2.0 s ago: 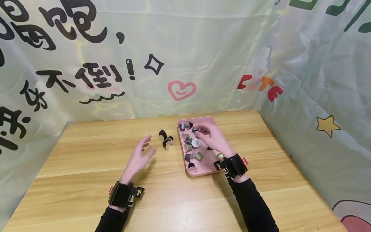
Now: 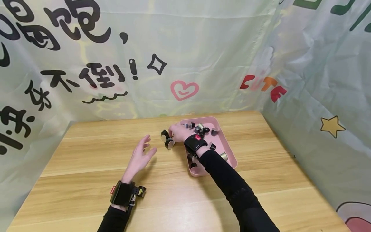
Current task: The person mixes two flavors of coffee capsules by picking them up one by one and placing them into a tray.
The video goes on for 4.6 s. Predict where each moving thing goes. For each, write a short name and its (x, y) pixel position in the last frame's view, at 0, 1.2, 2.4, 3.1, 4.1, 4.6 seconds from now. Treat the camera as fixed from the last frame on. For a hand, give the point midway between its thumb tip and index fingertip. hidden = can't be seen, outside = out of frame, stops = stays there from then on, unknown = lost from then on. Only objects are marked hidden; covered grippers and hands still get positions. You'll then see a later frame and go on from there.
dark coffee capsule: hidden (170, 137) (194, 133) (210, 134) (209, 138) hidden
right hand: (175, 138) (171, 138) (195, 133) (213, 135) (210, 136) (207, 134)

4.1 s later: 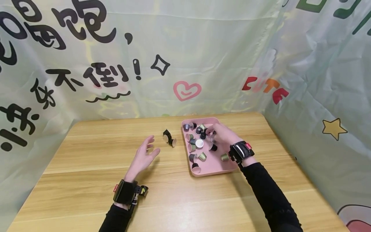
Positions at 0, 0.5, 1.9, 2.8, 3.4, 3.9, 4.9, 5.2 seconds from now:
black coffee capsule: (172, 142) (172, 142) hidden (172, 149) (173, 147) (186, 152) (201, 160) (205, 164)
left hand: (158, 143) (162, 146) (181, 146) (176, 152) (181, 148) (195, 156) (208, 166) (208, 162)
right hand: (211, 137) (209, 135) (209, 137) (214, 135) (218, 133) (221, 132) stops

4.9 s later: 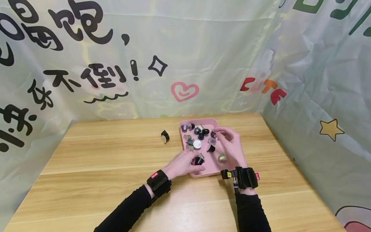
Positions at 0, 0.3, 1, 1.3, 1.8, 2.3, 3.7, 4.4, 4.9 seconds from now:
black coffee capsule: (165, 138) (165, 138) (165, 138) (165, 138) (165, 138) hidden (163, 142) (177, 144) (186, 145)
left hand: (205, 167) (205, 163) (193, 165) (187, 159) (172, 145) (172, 145) (169, 143) (186, 145) (194, 147)

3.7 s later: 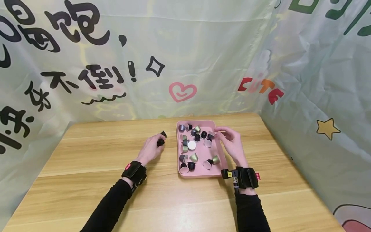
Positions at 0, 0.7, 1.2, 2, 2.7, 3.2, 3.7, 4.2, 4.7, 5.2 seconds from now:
black coffee capsule: (161, 142) (175, 144) (183, 146) (191, 147) (191, 147) (191, 147) hidden hidden hidden hidden
left hand: (167, 143) (184, 145) (192, 147) (178, 150) (159, 154) (157, 154) stops
right hand: (220, 131) (220, 131) (220, 131) (219, 132) (207, 130) (188, 127) (170, 132) (163, 135) (163, 138) (168, 144)

